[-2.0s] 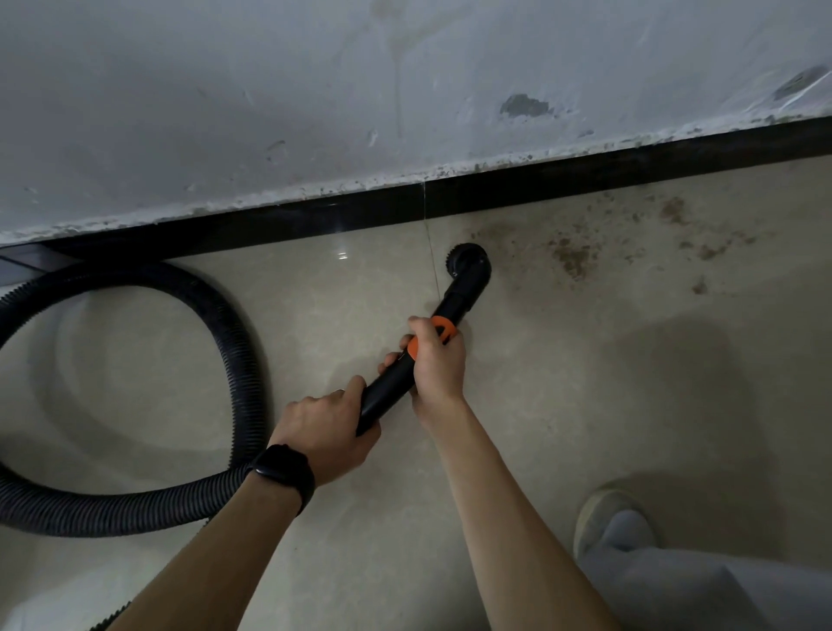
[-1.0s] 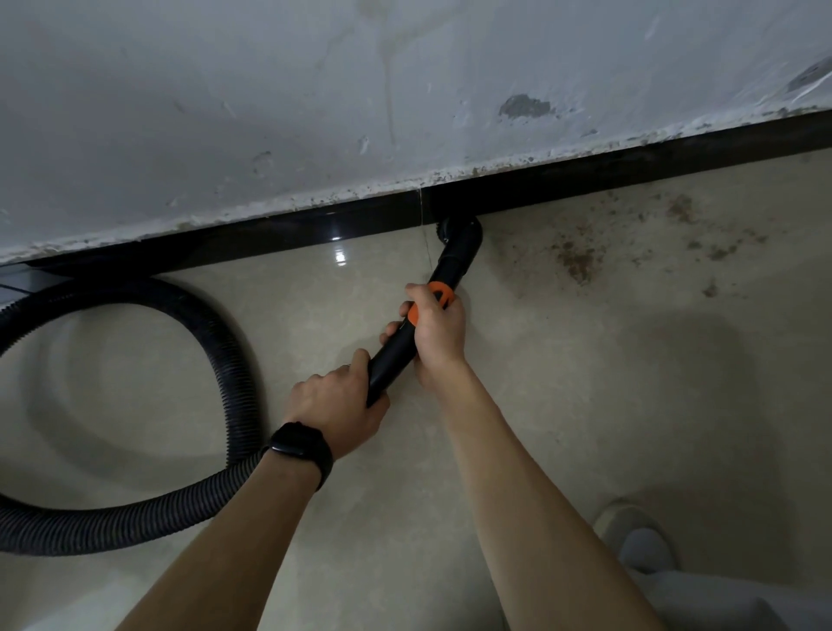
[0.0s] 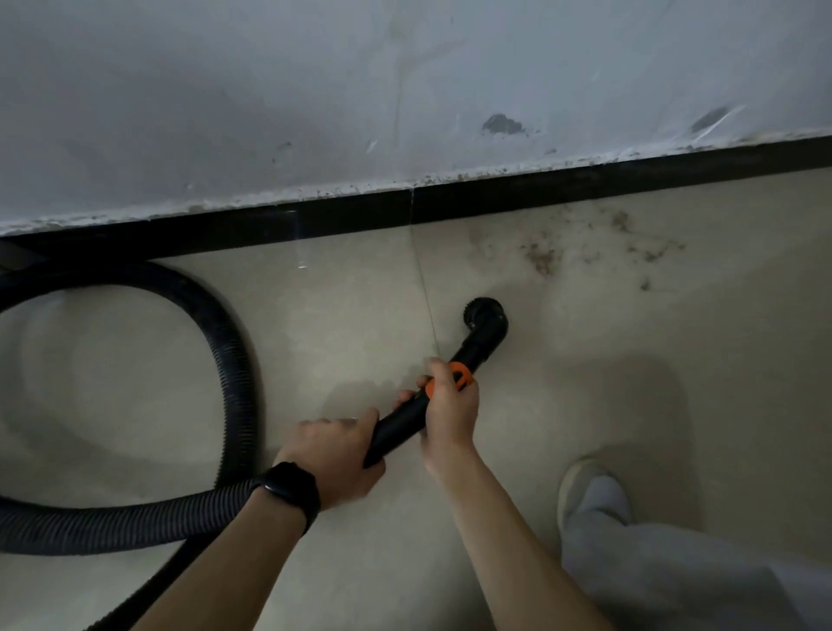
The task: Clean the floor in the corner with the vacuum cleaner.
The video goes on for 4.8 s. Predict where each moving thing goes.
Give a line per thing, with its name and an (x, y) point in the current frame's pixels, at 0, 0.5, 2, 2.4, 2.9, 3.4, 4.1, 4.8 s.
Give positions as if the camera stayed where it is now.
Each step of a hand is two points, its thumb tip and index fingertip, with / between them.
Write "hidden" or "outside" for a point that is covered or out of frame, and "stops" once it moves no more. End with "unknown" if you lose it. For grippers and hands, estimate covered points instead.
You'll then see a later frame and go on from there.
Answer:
black vacuum hose with handle and brush nozzle: (410, 415) (441, 404) (431, 338) (441, 313) (419, 328) (485, 415) (482, 402) (449, 344)
left hand: (383, 448)/(372, 426) (405, 429)/(400, 408) (407, 362)/(394, 343) (419, 340)/(403, 322) (416, 370)/(392, 363) (462, 457)/(445, 443) (462, 451)/(453, 437) (436, 387)/(421, 373)
right hand: (425, 364)/(434, 367) (453, 362)/(459, 363) (430, 297)/(434, 304) (437, 277)/(443, 281) (411, 282)/(416, 291) (484, 369)/(488, 383) (479, 356)/(493, 358) (448, 300)/(460, 302)

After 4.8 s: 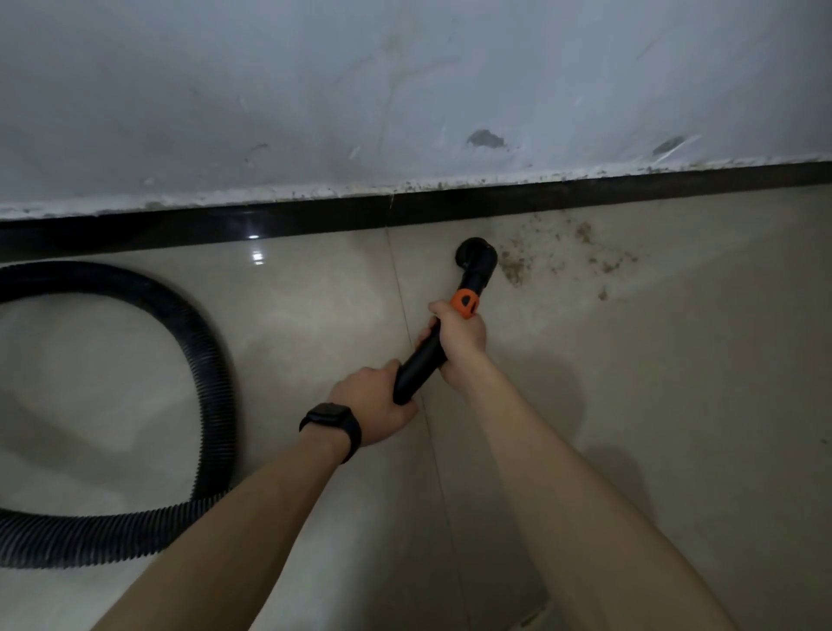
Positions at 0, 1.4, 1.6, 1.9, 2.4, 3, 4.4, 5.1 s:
black vacuum hose with handle and brush nozzle: (428, 356) (470, 410) (470, 399) (465, 386) (464, 369) (467, 339) (443, 397) (486, 384)
left hand: (414, 399)/(399, 385) (438, 445)/(432, 423) (440, 433)/(432, 409) (435, 420)/(428, 396) (438, 403)/(426, 381) (449, 371)/(434, 352) (421, 435)/(412, 418) (460, 415)/(450, 394)
right hand: (427, 313)/(439, 315) (476, 365)/(481, 378) (475, 357)/(482, 373) (467, 345)/(474, 358) (462, 328)/(466, 341) (464, 298)/(469, 308) (454, 348)/(456, 361) (493, 338)/(498, 351)

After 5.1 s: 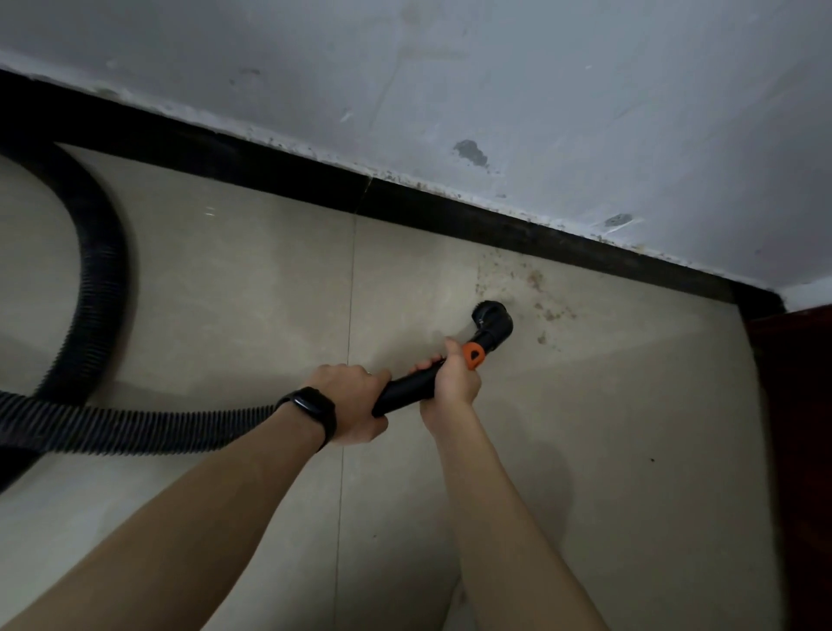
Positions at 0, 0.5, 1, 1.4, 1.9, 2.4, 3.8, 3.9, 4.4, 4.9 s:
black vacuum hose with handle and brush nozzle: (417, 385) (427, 364) (439, 342) (446, 326) (407, 315) (416, 344) (466, 367) (470, 360) (478, 333) (444, 340)
left hand: (383, 409)/(378, 387) (398, 388)/(391, 368) (414, 365)/(404, 347) (421, 349)/(415, 334) (380, 343)/(373, 325) (392, 376)/(381, 359) (446, 395)/(441, 380) (449, 388)/(444, 373) (461, 360)/(451, 345) (432, 376)/(425, 364)
right hand: (435, 341)/(436, 356) (440, 324)/(442, 335) (449, 302)/(451, 312) (454, 288)/(458, 298) (416, 274)/(420, 285) (434, 306)/(435, 327) (491, 321)/(481, 332) (494, 315)/(484, 327) (500, 287)/(498, 298) (470, 283)/(474, 299)

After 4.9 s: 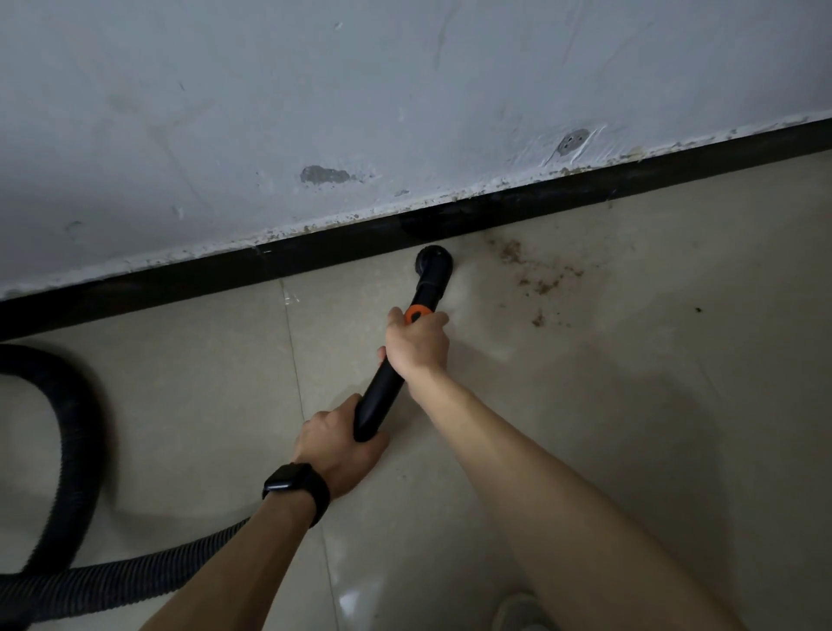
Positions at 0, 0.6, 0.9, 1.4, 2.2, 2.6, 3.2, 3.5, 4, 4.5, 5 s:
black vacuum hose with handle and brush nozzle: (386, 381) (491, 485) (523, 458) (617, 422) (576, 368) (480, 429) (457, 413) (441, 412) (436, 379) (433, 335) (418, 352)
left hand: (380, 428)/(369, 417) (454, 531)/(446, 506) (493, 506)/(481, 481) (583, 450)/(571, 433) (547, 405)/(534, 384) (451, 471)/(439, 447) (429, 461)/(416, 444) (413, 451)/(409, 425) (418, 407)/(404, 394) (416, 358)/(403, 347) (403, 384)/(388, 373)
right hand: (396, 307)/(417, 317) (529, 418)/(540, 431) (556, 387)/(557, 405) (656, 370)/(653, 385) (600, 316)/(601, 324) (517, 369)/(530, 381) (479, 356)/(497, 362) (460, 360)/(476, 362) (450, 328)/(461, 333) (440, 288)/(450, 295) (425, 295)/(446, 306)

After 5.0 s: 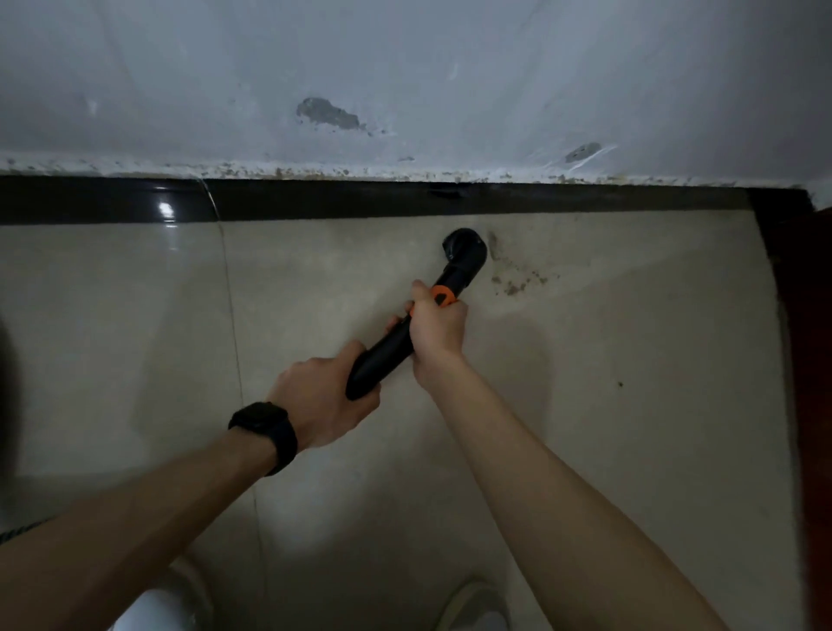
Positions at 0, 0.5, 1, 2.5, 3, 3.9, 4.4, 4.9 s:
black vacuum hose with handle and brush nozzle: (394, 346) (428, 422) (441, 399) (428, 338) (423, 317) (429, 397) (459, 391) (459, 363)
left hand: (378, 382)/(362, 367) (412, 454)/(397, 438) (424, 429)/(409, 414) (414, 364)/(398, 351) (411, 343)/(396, 330) (406, 427)/(396, 412) (437, 421)/(425, 405) (439, 390)/(426, 375)
right hand: (410, 284)/(424, 296) (458, 365)/(469, 370) (469, 345)/(479, 351) (451, 280)/(463, 289) (446, 259)/(457, 271) (459, 346)/(468, 353) (488, 340)/(493, 348) (484, 311)/(486, 316)

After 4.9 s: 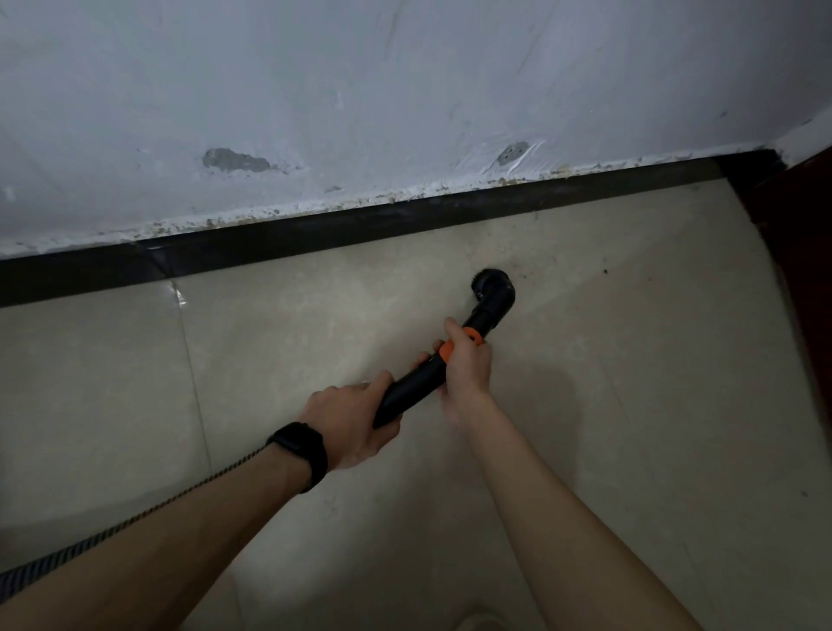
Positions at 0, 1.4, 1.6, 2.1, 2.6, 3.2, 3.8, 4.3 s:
black vacuum hose with handle and brush nozzle: (421, 379) (343, 376) (386, 391) (434, 388) (450, 367) (514, 362) (573, 330) (547, 301)
left hand: (402, 410)/(387, 396) (323, 412)/(305, 401) (358, 424)/(349, 406) (409, 417)/(401, 397) (425, 391)/(419, 371) (490, 378)/(485, 359) (552, 348)/(543, 327) (535, 323)/(522, 308)
right hand: (440, 322)/(447, 328) (355, 314)/(367, 322) (407, 341)/(410, 352) (456, 340)/(454, 358) (477, 321)/(469, 336) (541, 323)/(531, 334) (591, 293)/(588, 305) (557, 259)/(556, 270)

